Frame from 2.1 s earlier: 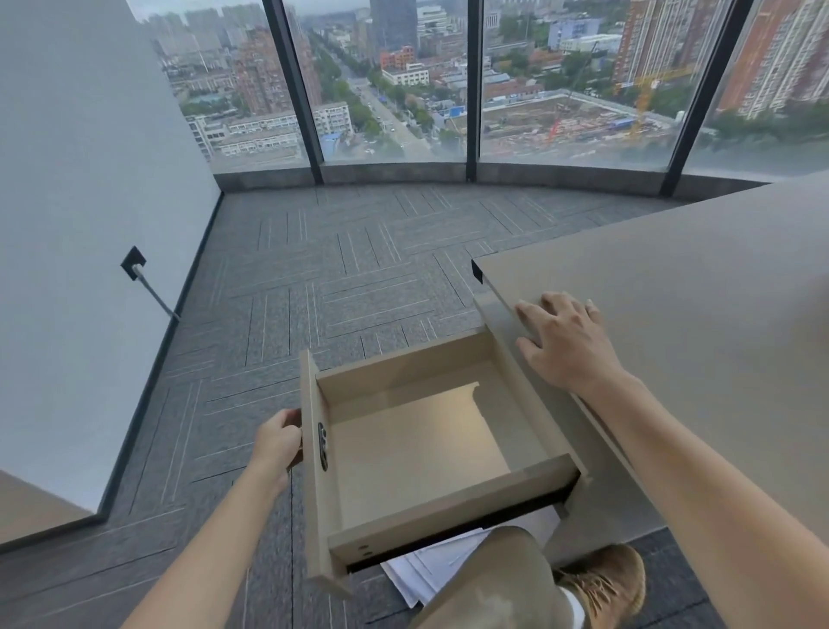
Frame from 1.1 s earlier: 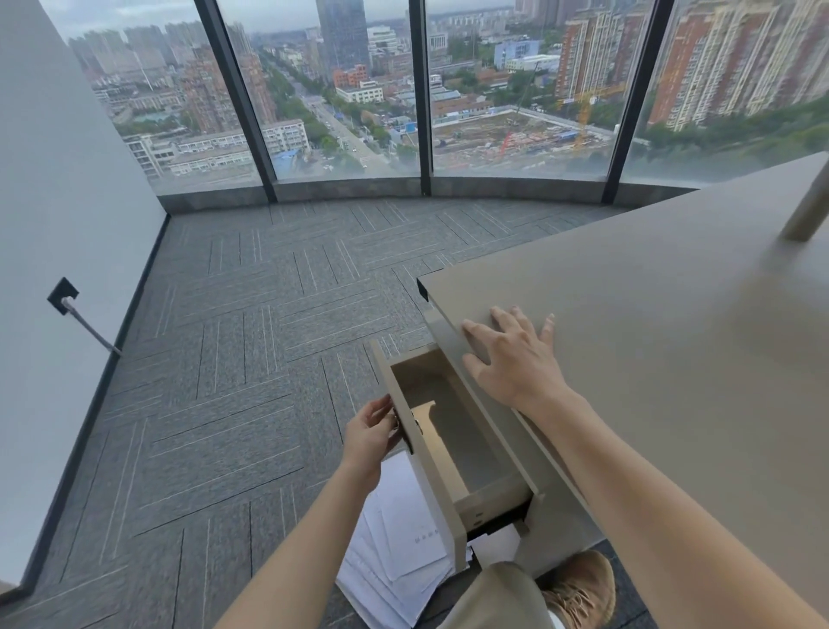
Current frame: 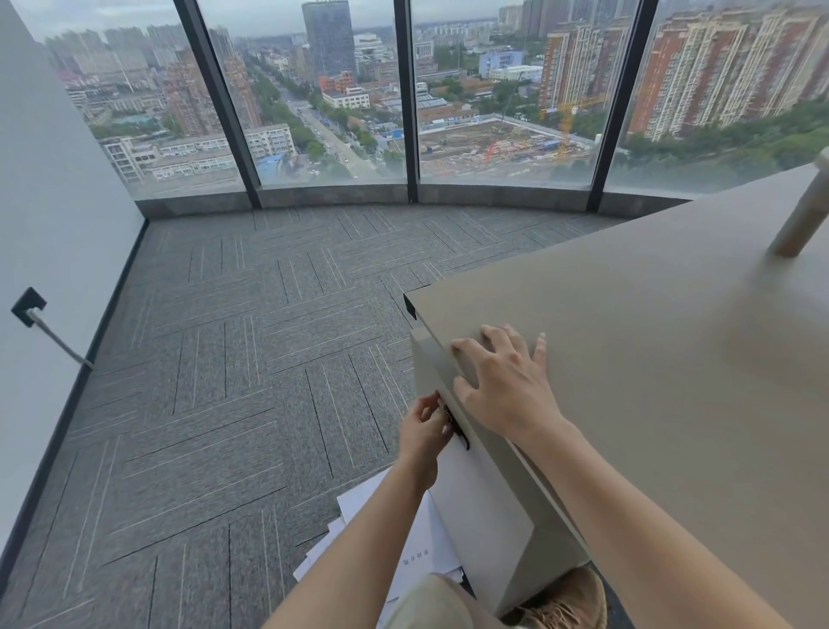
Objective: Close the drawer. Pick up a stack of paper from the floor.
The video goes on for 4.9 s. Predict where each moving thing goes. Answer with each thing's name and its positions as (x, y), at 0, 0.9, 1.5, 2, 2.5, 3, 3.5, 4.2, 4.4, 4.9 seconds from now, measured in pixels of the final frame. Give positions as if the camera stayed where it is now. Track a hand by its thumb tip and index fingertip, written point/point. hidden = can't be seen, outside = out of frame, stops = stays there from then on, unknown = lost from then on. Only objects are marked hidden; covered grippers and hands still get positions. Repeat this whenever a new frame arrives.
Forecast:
stack of white paper: (408, 538) (408, 538) (408, 538) (408, 538) (408, 538) (408, 538) (408, 538) (377, 560) (373, 560) (363, 558)
left hand: (447, 409)/(447, 399) (447, 421)/(455, 431) (389, 466)/(372, 478) (304, 555)/(302, 563) (295, 539)/(293, 536) (314, 542)/(311, 548) (333, 582)/(323, 598) (332, 597)/(317, 611) (328, 601)/(321, 599) (325, 572)/(322, 579)
right hand: (457, 375)/(453, 340) (458, 375)/(454, 341) (443, 428)/(441, 395) (367, 559)/(378, 503) (362, 520)/(371, 492) (376, 524)/(386, 511) (396, 536)/(404, 520) (402, 540)/(419, 512) (403, 533)/(416, 516) (389, 547)/(398, 520)

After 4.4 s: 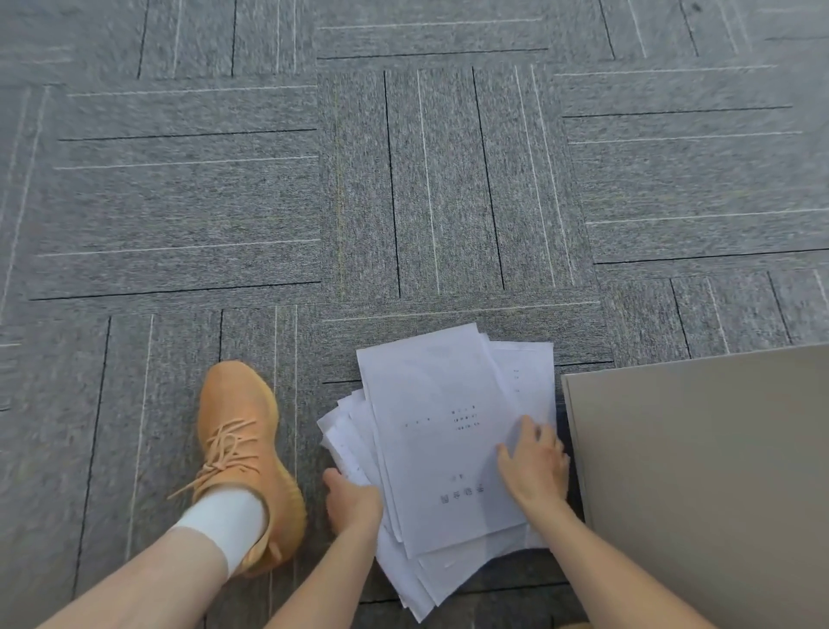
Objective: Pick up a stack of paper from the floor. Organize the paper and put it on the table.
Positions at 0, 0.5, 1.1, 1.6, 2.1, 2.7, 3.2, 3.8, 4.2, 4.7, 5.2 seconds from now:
stack of white paper: (443, 460) (427, 451) (418, 449) (417, 445) (381, 188) hidden hidden hidden hidden hidden hidden
left hand: (361, 494)/(350, 483) (363, 451)/(357, 450) (379, 477)/(365, 448) (360, 471)/(352, 422) (105, 281)/(141, 153) unknown
right hand: (503, 441)/(528, 417) (474, 453)/(496, 411) (476, 436)/(490, 418) (475, 432)/(473, 417) unknown

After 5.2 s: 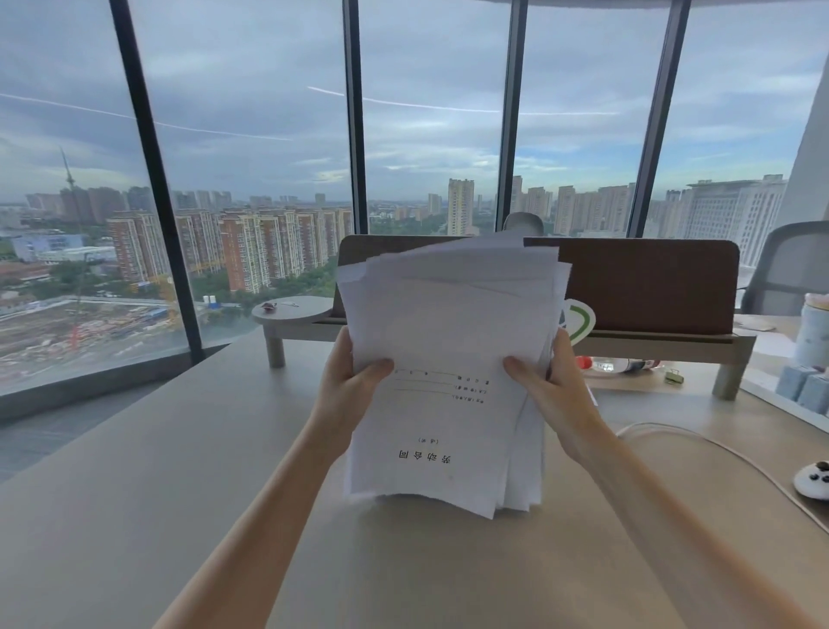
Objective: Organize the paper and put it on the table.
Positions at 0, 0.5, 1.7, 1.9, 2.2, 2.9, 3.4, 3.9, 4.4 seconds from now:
stack of white paper: (447, 376) (447, 383) (446, 385) (445, 383) (442, 387) (437, 384) (428, 379) (425, 375) (421, 380)
left hand: (392, 370)/(387, 327) (388, 370)/(392, 357) (379, 404)/(388, 393) (380, 401)/(397, 385) (381, 375)/(386, 363) (378, 422)/(388, 414) (374, 430)/(371, 392) (362, 431)/(358, 370) (361, 430)/(367, 427)
right hand: (508, 360)/(523, 330) (501, 374)/(508, 344) (504, 396)/(498, 377) (501, 397)/(497, 375) (505, 363)/(505, 351) (490, 404)/(490, 372) (475, 408)/(476, 381) stops

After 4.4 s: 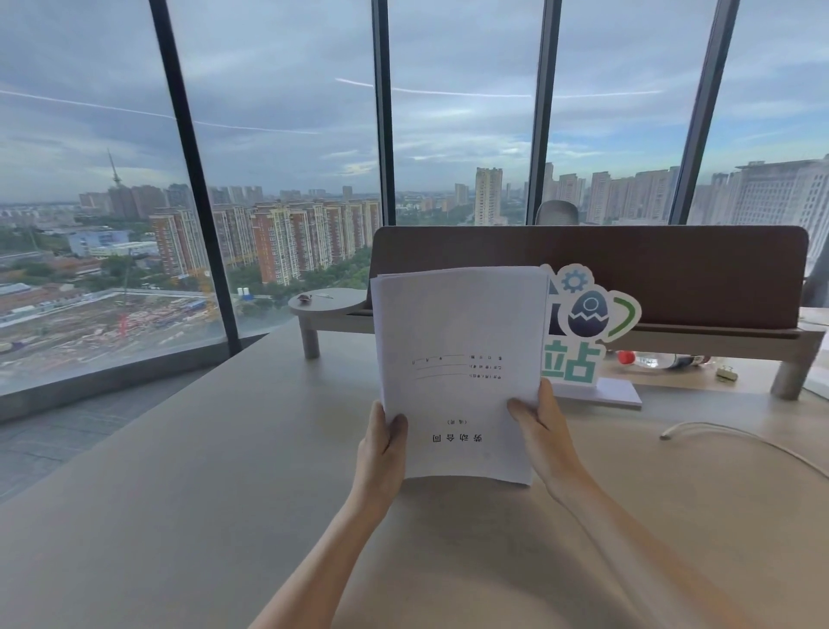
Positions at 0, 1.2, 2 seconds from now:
stack of white paper: (459, 372) (286, 403) (274, 401)
left hand: (399, 421)/(405, 418) (222, 414)/(230, 405) (215, 400)/(226, 404)
right hand: (512, 405)/(512, 372) (347, 405)/(332, 393) (323, 397)/(315, 399)

